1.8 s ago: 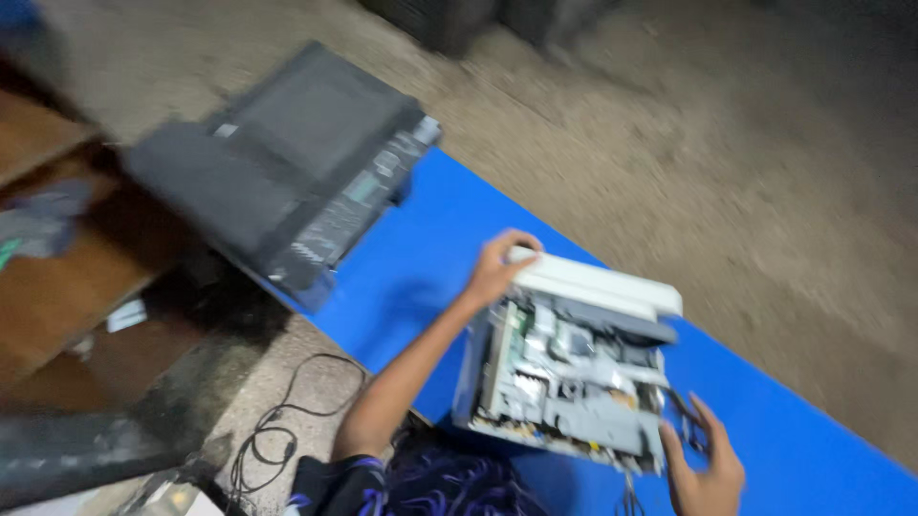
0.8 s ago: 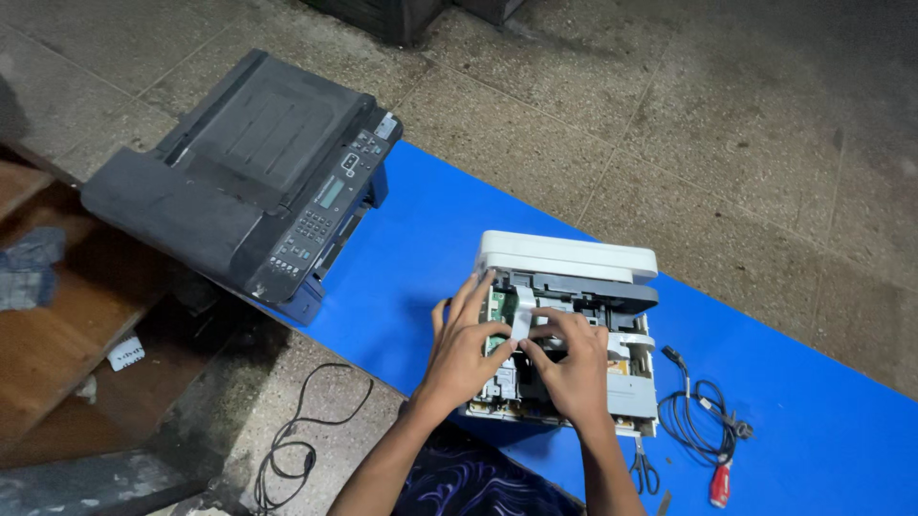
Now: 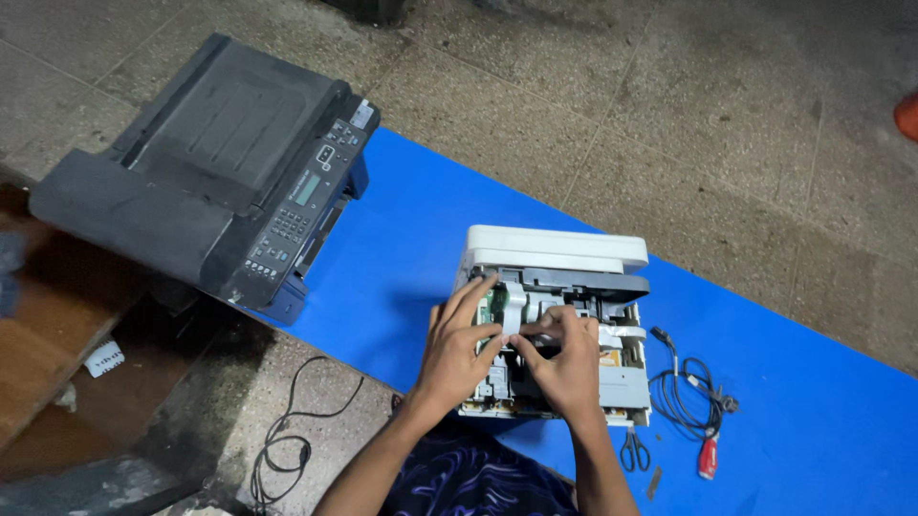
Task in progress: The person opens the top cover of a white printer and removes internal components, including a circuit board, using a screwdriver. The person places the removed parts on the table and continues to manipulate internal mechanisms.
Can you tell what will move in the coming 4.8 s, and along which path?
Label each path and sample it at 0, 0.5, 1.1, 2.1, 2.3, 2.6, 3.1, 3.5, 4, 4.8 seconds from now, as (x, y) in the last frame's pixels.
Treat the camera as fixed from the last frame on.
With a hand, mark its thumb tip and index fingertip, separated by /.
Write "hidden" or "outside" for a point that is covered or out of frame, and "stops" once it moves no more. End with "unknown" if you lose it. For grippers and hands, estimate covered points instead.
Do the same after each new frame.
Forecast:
left hand: (506, 342)/(502, 336) (500, 340)/(500, 331) (503, 334)/(502, 325) (513, 324)/(512, 326) (515, 327)/(513, 331) (516, 325)/(513, 329) (519, 322)/(518, 323) (525, 323)/(525, 322) (529, 318)/(530, 322) (514, 309)/(515, 316)
right hand: (515, 339)/(544, 325) (511, 337)/(544, 329) (513, 334)/(544, 332) (531, 319)/(568, 308) (533, 321)/(571, 311) (536, 320)/(572, 310) (538, 315)/(576, 306) (545, 317)/(582, 309) (551, 320)/(590, 316) (569, 320)/(591, 310)

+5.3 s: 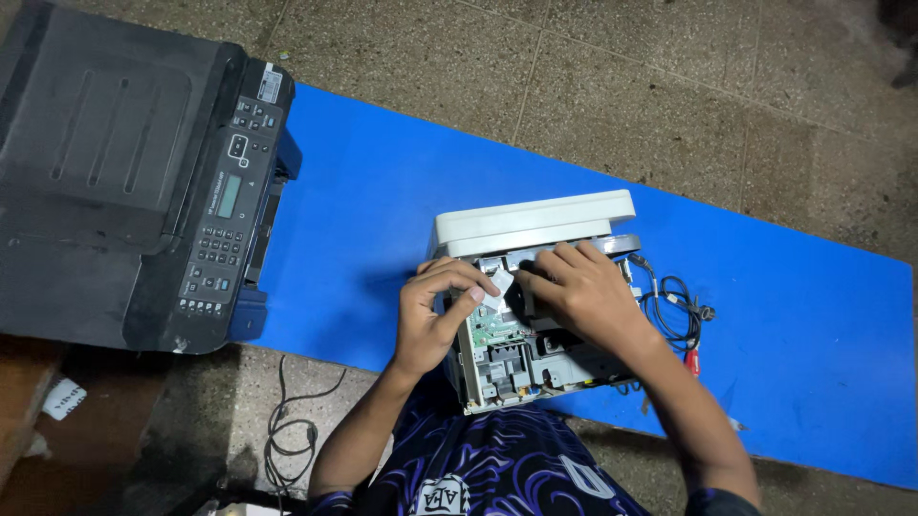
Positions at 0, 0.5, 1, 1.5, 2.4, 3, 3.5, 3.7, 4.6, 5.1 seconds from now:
long narrow white ribbon cable: hidden hidden (568, 326) (583, 303) (577, 301) (577, 299) (576, 299) (576, 300) (576, 304) (538, 317)
left hand: (480, 289)/(481, 301) (488, 290)/(489, 302) (490, 301)/(490, 307) (545, 355)/(534, 339) (545, 338)/(532, 335) (545, 339)/(532, 335) (544, 339)/(531, 335) (545, 341)/(530, 338) (542, 340)/(530, 337) (511, 309)/(502, 307)
right hand: (543, 299)/(523, 277) (548, 293)/(541, 279) (556, 296)/(546, 280) (569, 337)/(567, 335) (560, 327)/(558, 326) (566, 325)/(563, 316) (566, 327)/(564, 317) (565, 329)/(563, 322) (565, 326)/(570, 322) (563, 332)/(566, 308)

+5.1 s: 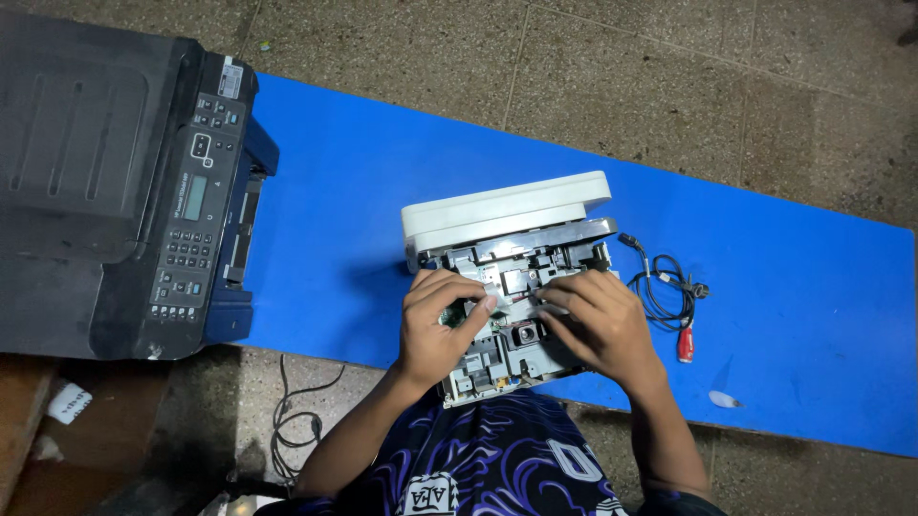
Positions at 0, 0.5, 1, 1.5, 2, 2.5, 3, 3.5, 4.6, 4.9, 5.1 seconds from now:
long narrow white ribbon cable: (522, 307) (532, 305) (526, 303) (524, 312) (524, 316) (538, 310) (541, 306) (534, 304) (515, 305) hidden hidden
left hand: (493, 301)/(484, 299) (508, 294)/(497, 280) (502, 311)/(497, 305) (498, 335)/(492, 325) (494, 340)/(489, 330) (497, 341)/(490, 325) (496, 325)/(491, 323) (511, 332)/(499, 305) (498, 323)/(499, 303) (504, 319)/(496, 302) (508, 306)/(498, 299)
right hand: (547, 320)/(548, 296) (555, 309)/(558, 292) (537, 308)/(544, 283) (541, 306)/(565, 277) (545, 305)/(591, 274) (558, 302)/(586, 285) (561, 300)/(583, 286) (550, 298)/(554, 277) (524, 296)/(514, 284) (523, 289)/(514, 278) (520, 290)/(512, 269)

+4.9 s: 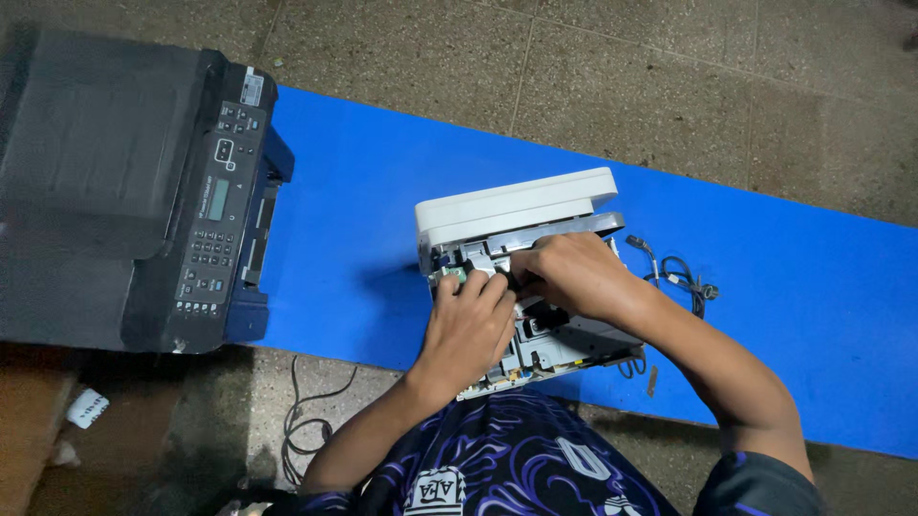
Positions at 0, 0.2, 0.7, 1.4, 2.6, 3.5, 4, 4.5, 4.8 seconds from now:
long narrow white ribbon cable: hidden hidden hidden hidden (525, 287) hidden hidden (563, 245) (539, 265)
left hand: (516, 318)/(508, 301) (519, 305)/(509, 298) (512, 305)/(507, 297) (500, 313)/(502, 303) (490, 294)/(492, 290) (529, 277)/(524, 277) (528, 271)/(529, 261) (533, 256)/(543, 238) (510, 300)/(507, 287)
right hand: (534, 288)/(525, 277) (531, 289)/(523, 269) (524, 293)/(516, 267) (517, 292)/(513, 265) (543, 297)/(541, 276) (569, 275)/(550, 247) (569, 273)/(550, 245) (572, 259)/(567, 226) (575, 275)/(581, 244)

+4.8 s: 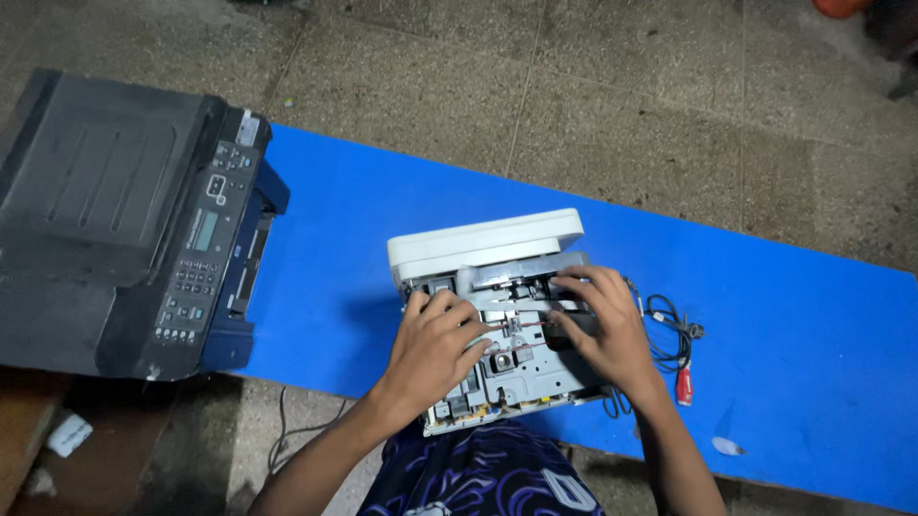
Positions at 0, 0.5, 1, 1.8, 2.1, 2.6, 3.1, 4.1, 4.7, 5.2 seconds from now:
red-handled screwdriver: (684, 380) (684, 380) (684, 380) (684, 380) (684, 380) (684, 380) (677, 378) (535, 267) (504, 262) (508, 262)
wide white ribbon cable: (439, 294) (439, 294) (439, 294) (445, 255) (450, 251) (486, 258) (446, 255) stops
left hand: (488, 339)/(486, 326) (479, 349)/(483, 333) (459, 342)/(465, 332) (430, 317)/(448, 277) (448, 339)/(450, 326) (444, 362)/(446, 347) (438, 344)/(445, 320) (485, 295)/(500, 275) (496, 304)/(511, 289) (497, 301)/(509, 287)
right hand: (553, 315)/(557, 285) (525, 338)/(523, 319) (533, 338)/(536, 322) (500, 374)/(492, 350) (522, 369)/(525, 353) (668, 414)/(680, 407) (656, 365)/(681, 362) (553, 276)/(581, 235) (513, 279)/(511, 224) (515, 273)/(514, 218)

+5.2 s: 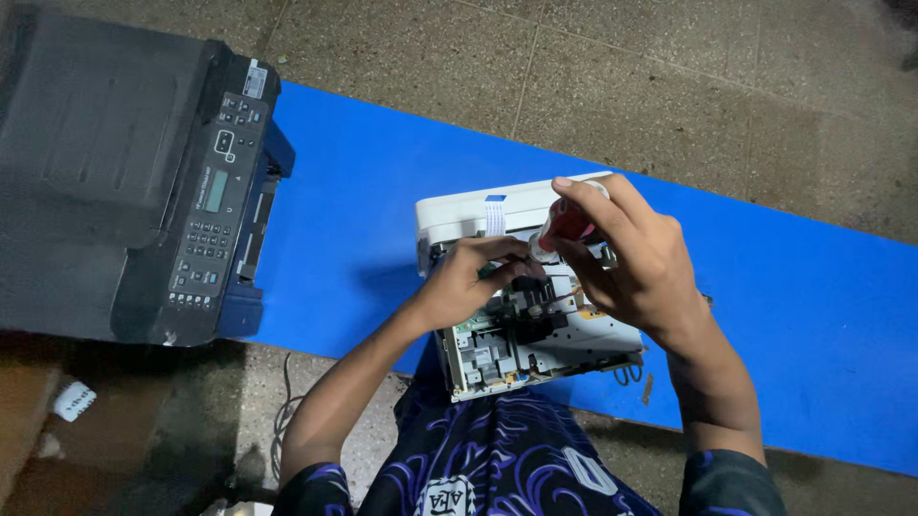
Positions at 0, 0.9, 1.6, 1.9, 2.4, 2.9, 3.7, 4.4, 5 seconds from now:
red-handled screwdriver: (562, 226) (543, 223) (553, 245) (541, 239) (544, 214) (477, 204) (488, 230) (471, 234) (459, 215)
left hand: (521, 270)/(534, 255) (529, 264)/(519, 244) (520, 262)/(526, 248) (534, 267)/(539, 249) (540, 260)/(503, 253) (474, 246)/(468, 231) (473, 262)/(480, 244) (475, 259)/(476, 242) (482, 245)/(462, 235)
right hand: (553, 240)/(560, 179) (542, 264)/(538, 219) (560, 277)/(520, 235) (557, 250)/(529, 220) (546, 231)/(523, 183) (474, 219)/(441, 160) (478, 244)/(496, 215) (491, 261)/(458, 232) (469, 250)/(441, 205)

